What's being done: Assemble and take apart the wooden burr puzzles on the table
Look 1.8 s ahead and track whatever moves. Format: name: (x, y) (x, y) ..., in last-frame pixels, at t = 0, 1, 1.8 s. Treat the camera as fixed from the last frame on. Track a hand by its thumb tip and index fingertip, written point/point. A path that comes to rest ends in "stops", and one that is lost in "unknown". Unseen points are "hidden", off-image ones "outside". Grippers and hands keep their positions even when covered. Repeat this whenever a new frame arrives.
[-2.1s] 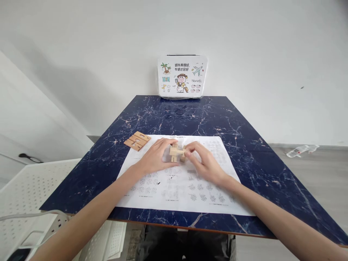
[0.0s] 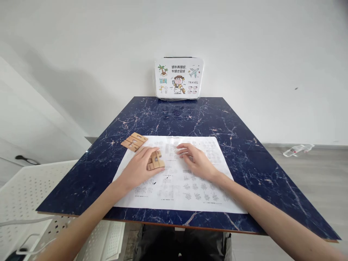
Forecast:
small pale wooden burr puzzle pieces: (156, 161) (127, 160) (125, 160)
left hand: (164, 168)/(160, 152) (135, 163)/(126, 151) (150, 197)/(152, 185)
right hand: (184, 155)/(178, 148) (183, 157)/(177, 156) (196, 211)/(184, 202)

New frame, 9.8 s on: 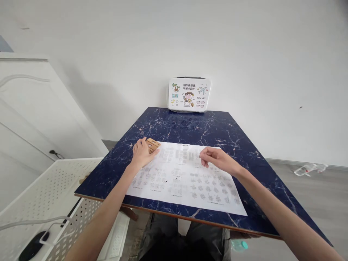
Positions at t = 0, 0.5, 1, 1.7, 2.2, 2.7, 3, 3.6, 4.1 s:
brown wooden puzzle piece with slot: (154, 142) (156, 142) (157, 143) (162, 141) (166, 143) (185, 168) (186, 170) (187, 170) (192, 179)
brown notched wooden puzzle piece: (152, 146) (152, 146) (154, 146) (157, 143) (163, 151) (171, 163) (178, 175) (181, 176) (185, 175)
left hand: (158, 150)/(147, 137) (159, 149)/(150, 136) (159, 150)/(148, 139) (165, 149)/(159, 134) (172, 148)/(168, 139) (190, 180)/(191, 163) (183, 190)/(177, 164) (178, 187)/(177, 167) (174, 184)/(173, 172)
right hand: (200, 156)/(202, 162) (197, 150)/(199, 154) (197, 150)/(198, 154) (197, 150)/(198, 154) (197, 150)/(198, 154) (195, 153)/(197, 157) (194, 171)/(191, 160) (188, 189)/(183, 174) (191, 188)/(188, 177)

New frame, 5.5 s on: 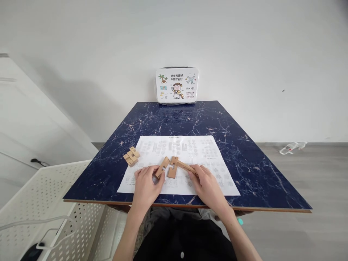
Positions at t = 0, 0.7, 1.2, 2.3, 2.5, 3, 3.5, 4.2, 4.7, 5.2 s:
brown wooden puzzle piece with slot: (186, 167) (196, 164) (195, 165) (199, 168) (198, 164) (195, 165) (194, 167) (192, 167) (191, 165) (186, 172)
brown notched wooden puzzle piece: (162, 167) (187, 171) (187, 172) (186, 172) (187, 171) (187, 172) (186, 171) (185, 172) (185, 171) (184, 187)
left hand: (163, 172)/(162, 171) (180, 175)/(185, 176) (180, 175)/(185, 175) (180, 176)/(184, 175) (180, 176)/(184, 175) (180, 176)/(184, 174) (179, 175)/(182, 173) (179, 175)/(182, 173) (181, 175)/(185, 173) (182, 176)/(184, 178)
right hand: (191, 172)/(188, 172) (199, 172)/(192, 167) (198, 174)/(191, 163) (194, 175)/(194, 165) (201, 172)/(197, 164) (198, 174)/(193, 167) (197, 176)/(191, 162) (196, 177)/(190, 162) (197, 178)/(189, 160) (195, 178)/(185, 169)

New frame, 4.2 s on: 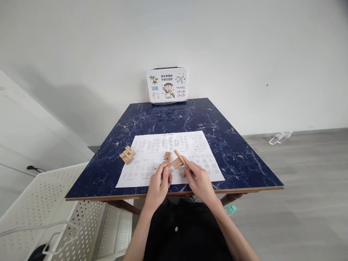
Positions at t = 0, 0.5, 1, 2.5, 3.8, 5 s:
brown wooden puzzle piece with slot: (182, 160) (181, 158) (177, 165) (175, 169) stops
brown notched wooden puzzle piece: (175, 165) (175, 164) (175, 178) (178, 177) (177, 172) (176, 174)
left hand: (170, 168)/(174, 166) (171, 168)/(176, 166) (172, 168)/(175, 171) (178, 175)/(171, 164) (177, 170)/(176, 166) (175, 172)/(172, 162)
right hand: (185, 168)/(179, 156) (186, 169)/(179, 154) (184, 169)/(175, 162) (187, 170)/(179, 165) (183, 169)/(179, 168) (183, 170)/(177, 170)

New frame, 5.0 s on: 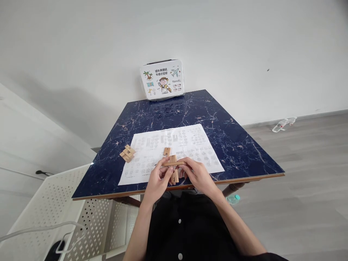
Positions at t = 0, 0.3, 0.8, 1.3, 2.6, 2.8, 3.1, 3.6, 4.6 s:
brown wooden puzzle piece with slot: (174, 163) (168, 157) (164, 156) (164, 157) (167, 158) (166, 158) stops
brown notched wooden puzzle piece: (174, 169) (167, 162) (164, 161) (165, 161) (167, 163) (167, 163) (169, 164) (171, 168) (170, 170)
brown notched wooden puzzle piece: (166, 152) (166, 152) (170, 157) (171, 159) (198, 157) (194, 156) (186, 157) (181, 162) (179, 164)
left hand: (173, 167)/(170, 157) (166, 161)/(163, 155) (163, 160)/(160, 156) (164, 160)/(161, 156) (167, 161)/(163, 159) (167, 161)/(163, 160) (169, 162)/(163, 161) (171, 163)/(168, 160) (168, 164)/(167, 158)
right hand: (181, 165)/(175, 165) (179, 166)/(176, 158) (177, 168)/(172, 160) (176, 169)/(170, 161) (200, 149)/(196, 156) (194, 152)/(193, 158) (187, 159)/(186, 162) (189, 161)/(188, 163) (185, 163)/(181, 160)

